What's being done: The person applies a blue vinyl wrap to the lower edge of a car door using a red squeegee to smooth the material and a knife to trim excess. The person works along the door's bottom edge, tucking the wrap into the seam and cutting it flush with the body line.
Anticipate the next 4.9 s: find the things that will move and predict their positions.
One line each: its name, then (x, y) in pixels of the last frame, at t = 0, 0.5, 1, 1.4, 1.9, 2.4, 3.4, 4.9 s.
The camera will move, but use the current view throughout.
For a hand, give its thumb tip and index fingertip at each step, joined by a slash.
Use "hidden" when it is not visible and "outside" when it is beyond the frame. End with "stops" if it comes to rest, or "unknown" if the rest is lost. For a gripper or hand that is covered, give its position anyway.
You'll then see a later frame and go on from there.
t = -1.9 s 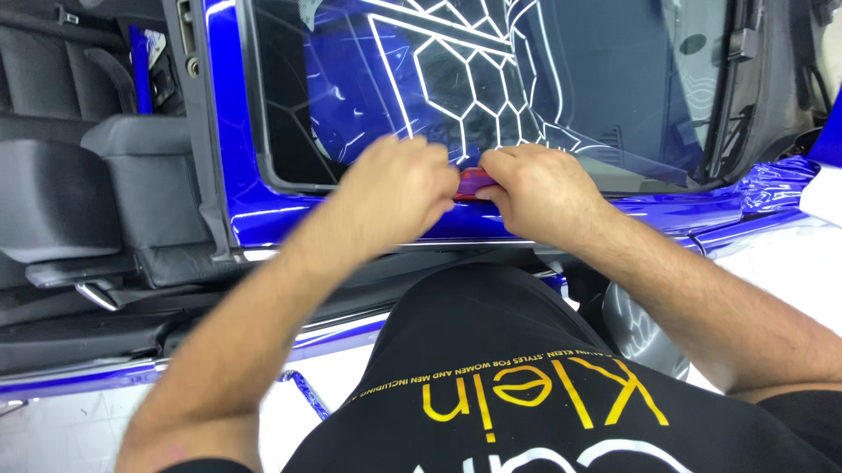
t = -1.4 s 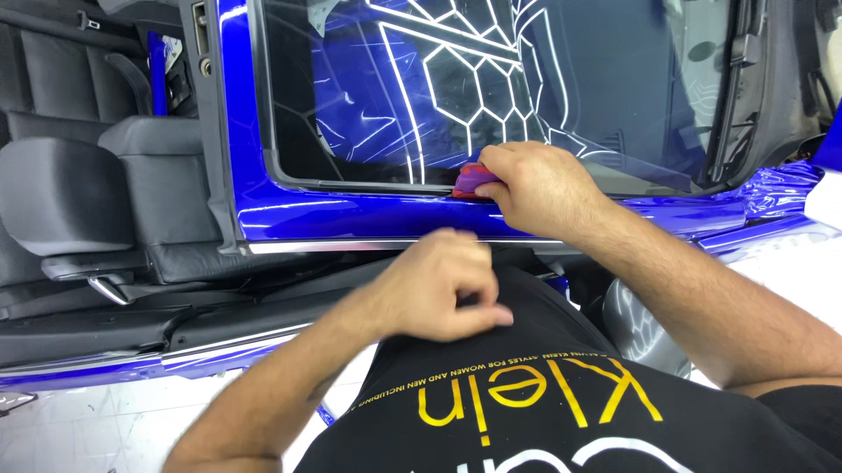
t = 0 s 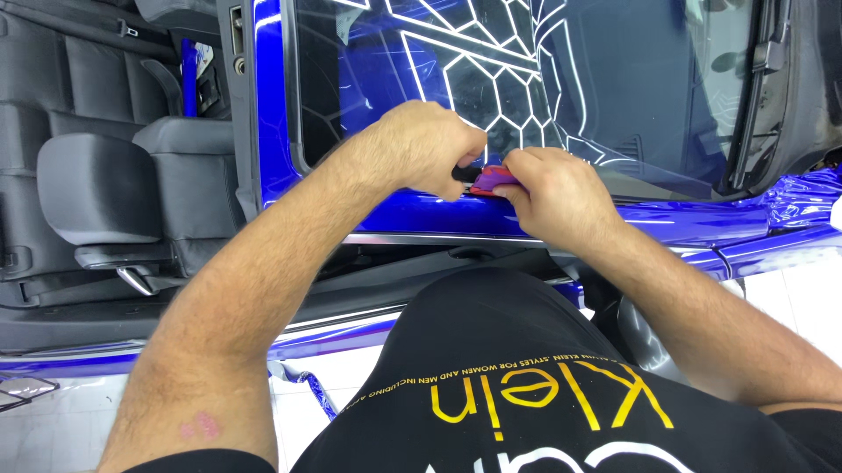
red and purple squeegee: (492, 181) (494, 180) (494, 178) (494, 179) (495, 178) (495, 177) (495, 182) (466, 175)
left hand: (454, 190)/(457, 167) (447, 189)/(468, 167) (444, 190)/(467, 168) (435, 190)/(463, 170) (425, 187)/(451, 165) (429, 188)/(455, 162) (424, 190)/(452, 158) (425, 191)/(441, 154)
right hand: (503, 188)/(510, 177) (503, 186)/(512, 176) (504, 187)/(511, 175) (504, 186)/(512, 174) (503, 187)/(512, 175) (504, 187)/(512, 174) (502, 187)/(520, 187) (476, 180)/(494, 179)

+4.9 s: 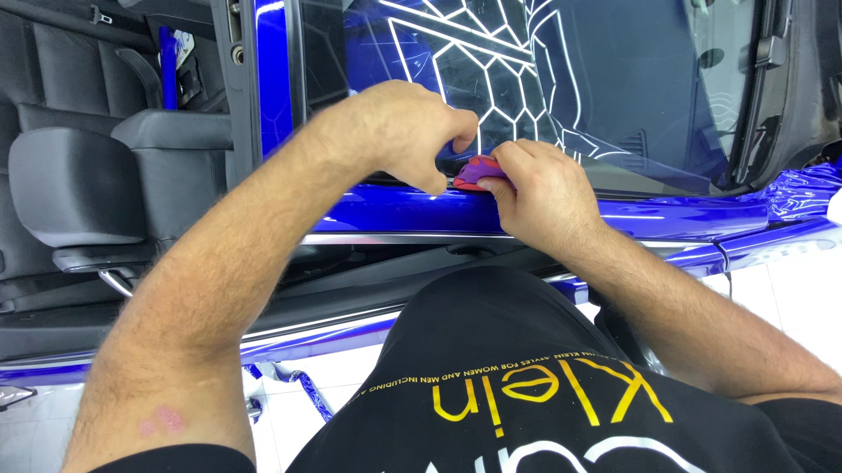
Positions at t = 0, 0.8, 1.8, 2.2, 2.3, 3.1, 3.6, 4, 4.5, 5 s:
red and purple squeegee: (479, 173) (478, 186) (457, 185) (519, 172) (491, 182) (486, 170) (486, 176) (471, 170) (471, 170) (463, 180)
left hand: (438, 190)/(453, 151) (451, 192)/(451, 144) (441, 182)/(452, 144) (446, 189)/(447, 148) (447, 187)/(445, 146) (425, 188)/(425, 155) (430, 180)/(428, 156) (427, 185)/(435, 151) (422, 184)/(436, 147) (411, 184)/(436, 152)
right hand: (489, 178)/(508, 178) (486, 192)/(480, 184) (469, 185)/(490, 190) (530, 173)/(531, 164) (504, 182)/(508, 176) (497, 173)/(513, 169) (493, 182)/(504, 175) (480, 178)/(494, 172) (480, 177)/(493, 173) (471, 185)/(484, 184)

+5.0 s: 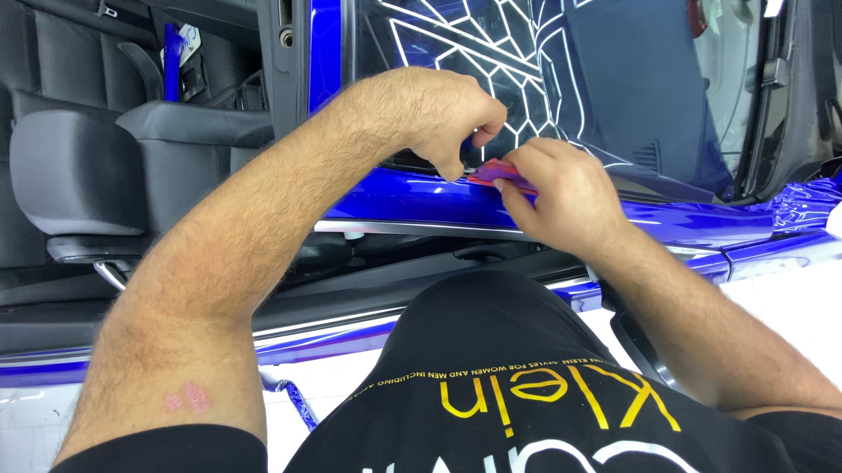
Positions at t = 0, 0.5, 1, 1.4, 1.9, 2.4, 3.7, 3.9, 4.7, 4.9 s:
red and purple squeegee: (499, 175) (492, 167) (492, 168) (491, 167) (491, 166) (496, 168) (484, 160) (482, 176) (464, 165) (460, 174)
left hand: (447, 177)/(472, 147) (452, 185)/(468, 150) (447, 180)/(467, 150) (445, 186)/(467, 147) (431, 181)/(469, 149) (434, 172)/(448, 156) (426, 173)/(460, 152) (424, 170)/(454, 145) (424, 172)/(434, 135) (422, 172)/(429, 138)
right hand: (507, 180)/(521, 179) (501, 173)/(509, 167) (500, 174)/(509, 168) (497, 175)/(509, 168) (498, 174)/(510, 167) (500, 173)/(510, 167) (488, 172)/(494, 165) (489, 177)/(503, 173) (475, 170)/(491, 168) (472, 176)/(487, 179)

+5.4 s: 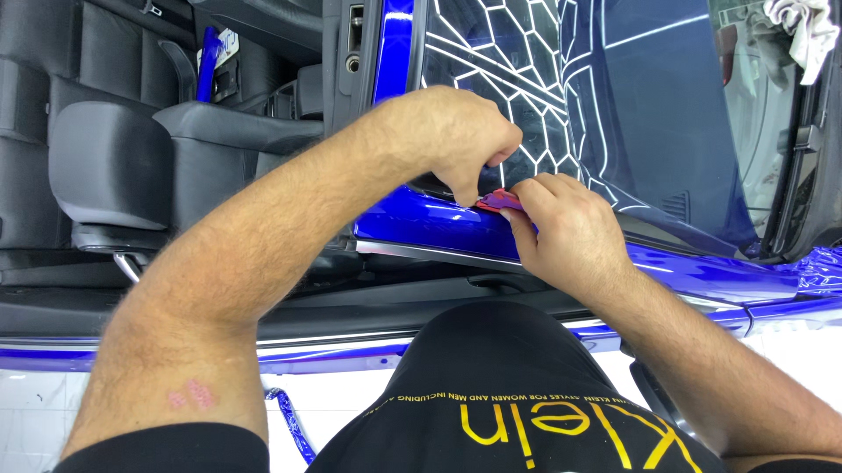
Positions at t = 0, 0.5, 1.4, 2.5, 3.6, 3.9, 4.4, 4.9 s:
red and purple squeegee: (499, 201) (497, 208) (468, 194) (485, 197) (645, 227) (738, 257) (788, 338) (804, 374)
left hand: (465, 206)/(489, 165) (463, 196)/(494, 163) (477, 146)/(489, 123) (476, 232)/(468, 228) (480, 229)/(479, 207) (528, 240)/(532, 223) (611, 268)/(626, 246) (631, 255)/(624, 248)
right hand: (507, 207)/(519, 205) (511, 215)/(512, 209) (475, 195)/(512, 201) (493, 205)/(507, 200) (634, 234)/(648, 226) (726, 259)/(749, 252) (790, 343)/(796, 325) (807, 386)/(802, 362)

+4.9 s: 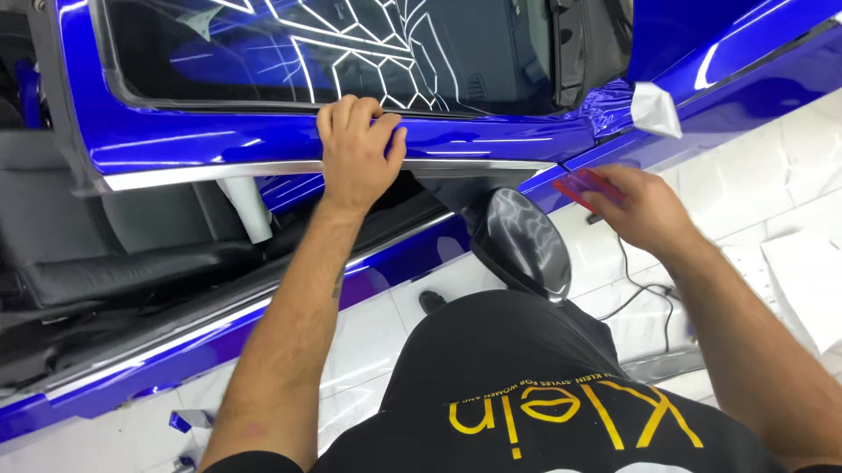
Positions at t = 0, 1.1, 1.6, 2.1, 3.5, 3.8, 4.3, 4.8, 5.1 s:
red and purple squeegee: (587, 189) (668, 148) (659, 131) (614, 121) (462, 125) (505, 83) (483, 135) (552, 80) (560, 102)
left hand: (402, 124)/(396, 120) (462, 124)/(454, 106) (467, 106)/(452, 104) (448, 95)/(437, 106) (451, 117)/(448, 98) (421, 61)/(416, 64) (420, 65)/(408, 67) (476, 115)/(446, 98) (478, 144)/(455, 111)
right hand: (589, 197)/(585, 181) (678, 153)/(665, 141) (616, 114)/(627, 125) (583, 103)/(572, 110) (473, 122)/(481, 120) (507, 83)/(514, 78) (492, 136)/(501, 133) (552, 82)/(554, 79) (563, 99)/(558, 97)

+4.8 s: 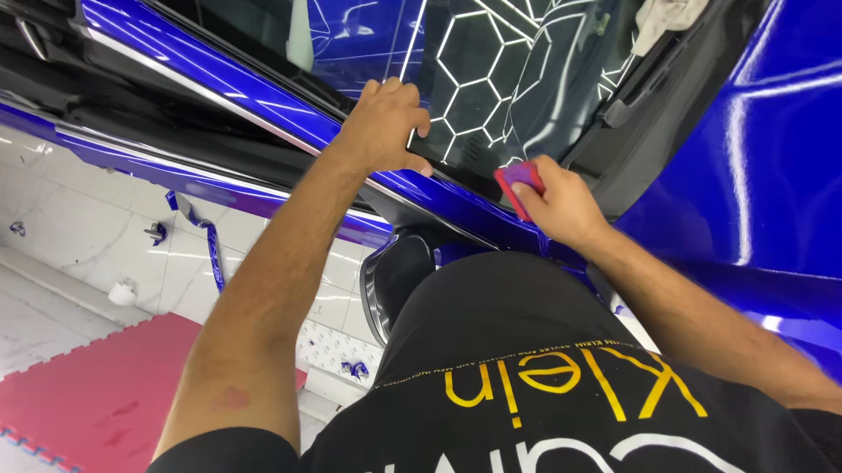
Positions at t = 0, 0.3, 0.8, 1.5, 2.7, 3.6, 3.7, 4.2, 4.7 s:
red and purple squeegee: (520, 185) (521, 207) (450, 187) (514, 170) (501, 238) (523, 230) (521, 240) (455, 189) (448, 194)
left hand: (435, 166)/(424, 133) (438, 186)/(438, 146) (443, 179)/(443, 143) (443, 178)/(446, 147) (448, 179)/(448, 157) (462, 183)/(465, 160) (462, 183)/(466, 159) (459, 180)/(465, 155) (465, 189)/(468, 152)
right hand: (515, 188)/(526, 186) (521, 208)/(528, 201) (451, 192)/(459, 192) (505, 168)/(506, 164) (483, 210)/(489, 209) (505, 188)/(514, 190) (519, 191)/(526, 196) (467, 203)/(471, 193) (460, 202)/(471, 204)

